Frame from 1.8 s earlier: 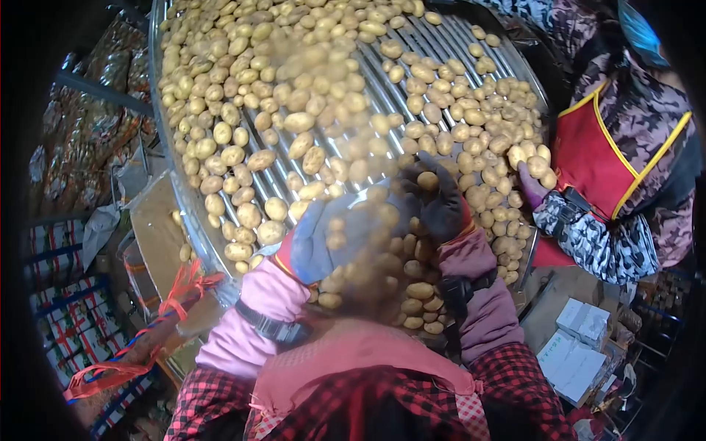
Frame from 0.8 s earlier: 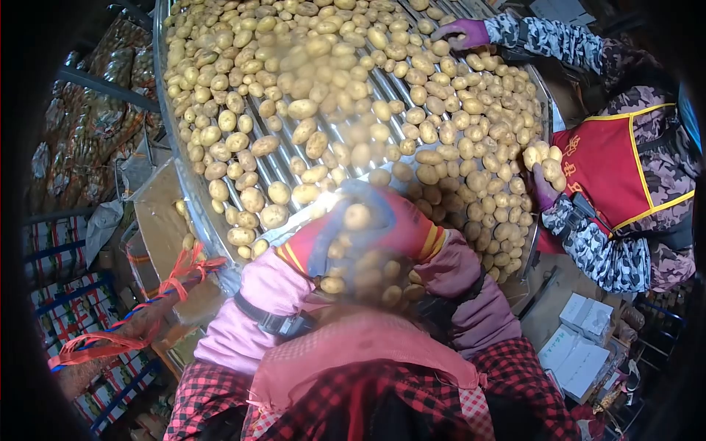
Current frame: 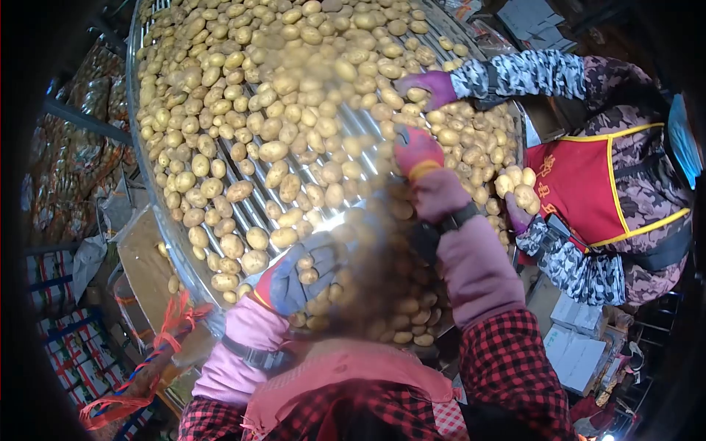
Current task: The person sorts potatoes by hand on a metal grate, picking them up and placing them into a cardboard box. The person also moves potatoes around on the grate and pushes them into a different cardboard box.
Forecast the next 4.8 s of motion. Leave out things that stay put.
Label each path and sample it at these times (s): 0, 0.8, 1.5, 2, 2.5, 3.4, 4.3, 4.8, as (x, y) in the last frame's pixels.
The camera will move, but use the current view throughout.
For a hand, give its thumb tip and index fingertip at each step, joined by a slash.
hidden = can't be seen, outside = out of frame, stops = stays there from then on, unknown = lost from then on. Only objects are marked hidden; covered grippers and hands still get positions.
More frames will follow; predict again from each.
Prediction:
small yellow potato: (308, 277) (280, 289) (285, 351) (312, 358) (289, 357) (215, 394) (194, 407) hidden
small round potato: (304, 263) (273, 275) hidden hidden hidden hidden hidden hidden
handful of yellow potatoes: hidden (380, 180) (347, 300) (361, 331) (348, 346) (228, 417) hidden hidden
left hand: (298, 245)/(324, 235) (250, 272)/(270, 241) (289, 341)/(292, 306) (273, 343)/(307, 322) (272, 356)/(295, 338) (227, 408)/(206, 379) (190, 412)/(188, 403) (171, 398)/(168, 386)
right hand: (393, 145)/(400, 133) (381, 172)/(378, 155) (346, 306)/(324, 286) (360, 327)/(340, 313) (334, 351)/(323, 332) (214, 412)/(208, 403) (110, 321)/(120, 316) (268, 352)/(264, 355)

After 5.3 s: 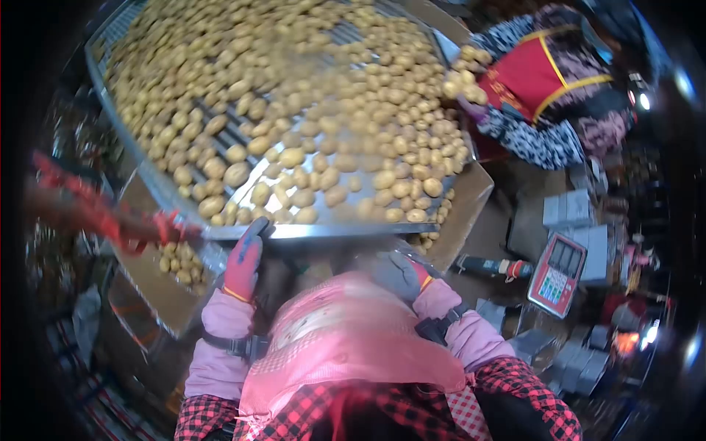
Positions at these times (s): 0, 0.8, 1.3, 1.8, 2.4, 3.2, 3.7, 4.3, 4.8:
left hand: (258, 242)/(263, 221) (340, 206)/(346, 180) (336, 203)/(344, 179) (335, 203)/(342, 180) (330, 202)/(336, 183) (286, 201)/(277, 176) (345, 211)/(345, 170) (306, 186)/(299, 154) (292, 187)/(280, 160)
right hand: (388, 260)/(376, 260) (436, 185)/(456, 164) (446, 213)/(459, 193) (410, 203)/(412, 179) (367, 182)/(377, 162) (388, 154)/(396, 130) (420, 160)/(432, 139) (419, 146)/(433, 124) (415, 79)/(427, 66)

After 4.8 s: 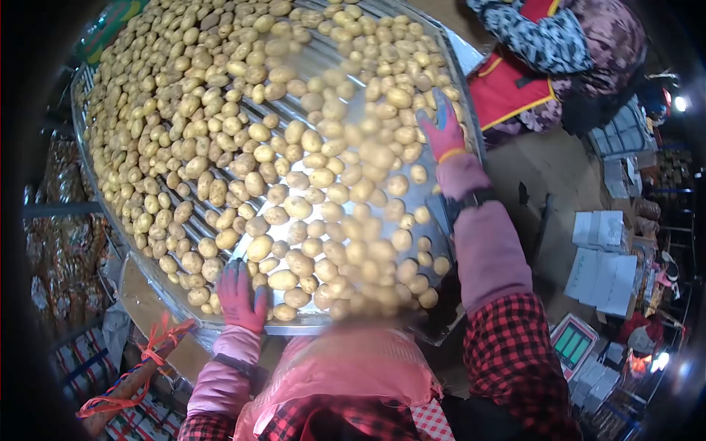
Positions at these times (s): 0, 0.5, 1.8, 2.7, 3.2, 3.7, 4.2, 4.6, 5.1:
brownish oval potato: hidden hidden hidden (313, 304) (266, 328) (244, 340) (197, 390) hidden hidden
pair of small potatoes: hidden hidden hidden hidden hidden (311, 281) (282, 333) (225, 382) (213, 420)
left hand: (261, 293)/(243, 266) (261, 293)/(242, 267) (261, 292)/(240, 269) (287, 298)/(310, 283) (244, 319)/(267, 305) (215, 342)/(239, 322) (190, 389)/(192, 369) (201, 392)/(201, 369) (211, 412)/(208, 406)
right hand: (411, 125)/(429, 100) (282, 261)/(266, 244) (451, 173)/(459, 141) (314, 305)/(310, 279) (399, 200)/(388, 189) (333, 262)/(304, 251) (275, 324)/(261, 315) (215, 378)/(212, 361) (237, 363)/(240, 353)

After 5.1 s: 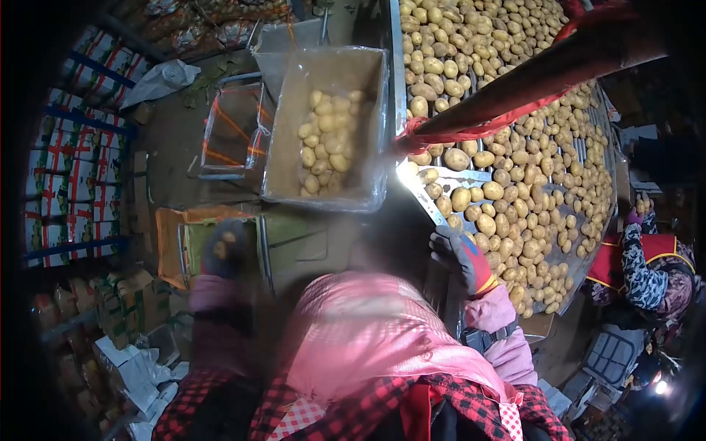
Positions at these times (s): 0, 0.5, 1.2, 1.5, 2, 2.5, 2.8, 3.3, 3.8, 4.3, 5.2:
left hand: (238, 235)/(239, 227) (348, 234)/(359, 245) (541, 228)/(550, 226) (530, 230)/(546, 220) (544, 247)/(561, 245) (501, 270)/(527, 254) (511, 300)/(531, 289) (500, 282)/(522, 273) (489, 257)/(509, 243) (503, 277)/(519, 261) (500, 273)/(518, 260)
right hand: (459, 235)/(440, 229) (472, 279)/(462, 269) (510, 329)/(515, 322) (548, 280)/(566, 275) (524, 305)/(542, 297) (519, 349)/(531, 350) (519, 350)/(528, 352) (468, 352)/(466, 355) (487, 353)/(495, 362) (486, 307)/(482, 314) (492, 312)/(496, 317)

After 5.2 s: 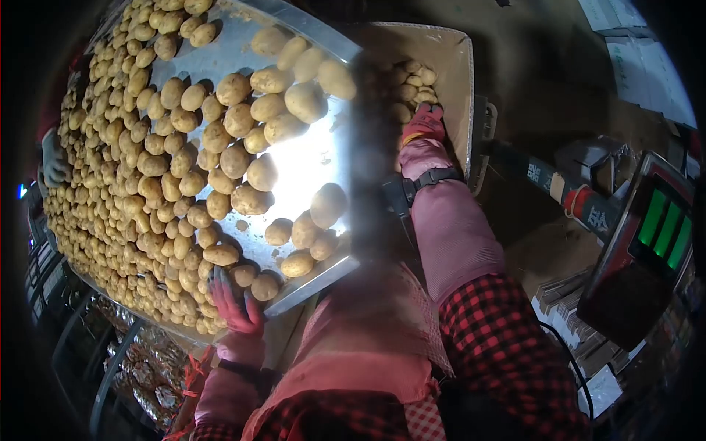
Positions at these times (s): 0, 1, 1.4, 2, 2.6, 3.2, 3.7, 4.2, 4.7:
small yellow potato: hidden (490, 252) hidden hidden (310, 420) hidden hidden hidden hidden
left hand: (250, 298)/(224, 276) (247, 295)/(223, 275) (235, 309)/(223, 300) (226, 411)/(210, 403) (302, 424)/(298, 416) (256, 385)/(266, 384) (227, 319)/(201, 310) (193, 307)/(173, 305) (199, 326)/(180, 314)
right hand: (408, 123)/(423, 109) (490, 240)/(472, 230) (414, 275)/(400, 247) (211, 389)/(225, 378) (218, 368)/(234, 350) (253, 346)/(255, 326) (332, 304)/(330, 279) (228, 282)/(210, 259) (210, 192)/(184, 175)

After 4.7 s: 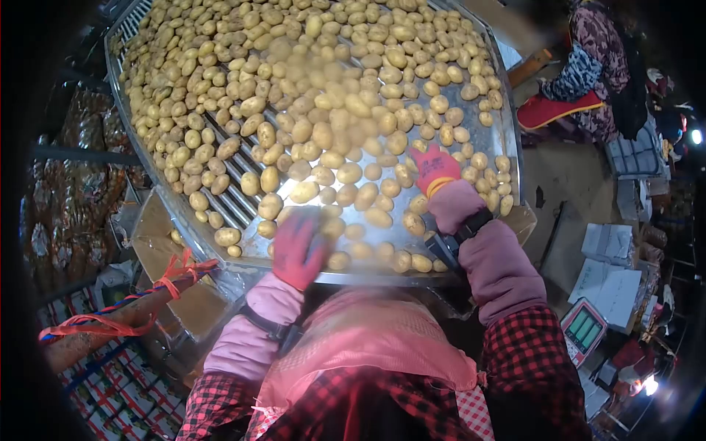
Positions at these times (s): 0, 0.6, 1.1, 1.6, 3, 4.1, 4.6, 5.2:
oval yellow potato: hidden (281, 230) (253, 261) (219, 324) hidden hidden hidden hidden
long yellow potato: hidden hidden hidden hidden hidden hidden (421, 209) (301, 278)
left hand: (320, 240)/(316, 213) (258, 226)/(278, 207) (231, 255)/(250, 236) (202, 316)/(210, 298) (313, 225)/(305, 193) (363, 262)/(379, 232) (331, 244)/(347, 232) (297, 270)/(322, 252)
right hand: (419, 179)/(412, 151) (311, 116)/(325, 88) (388, 139)/(398, 112) (325, 188)/(331, 166) (426, 294)/(436, 271) (407, 301)/(410, 277) (413, 225)/(419, 202) (398, 230)/(412, 203)

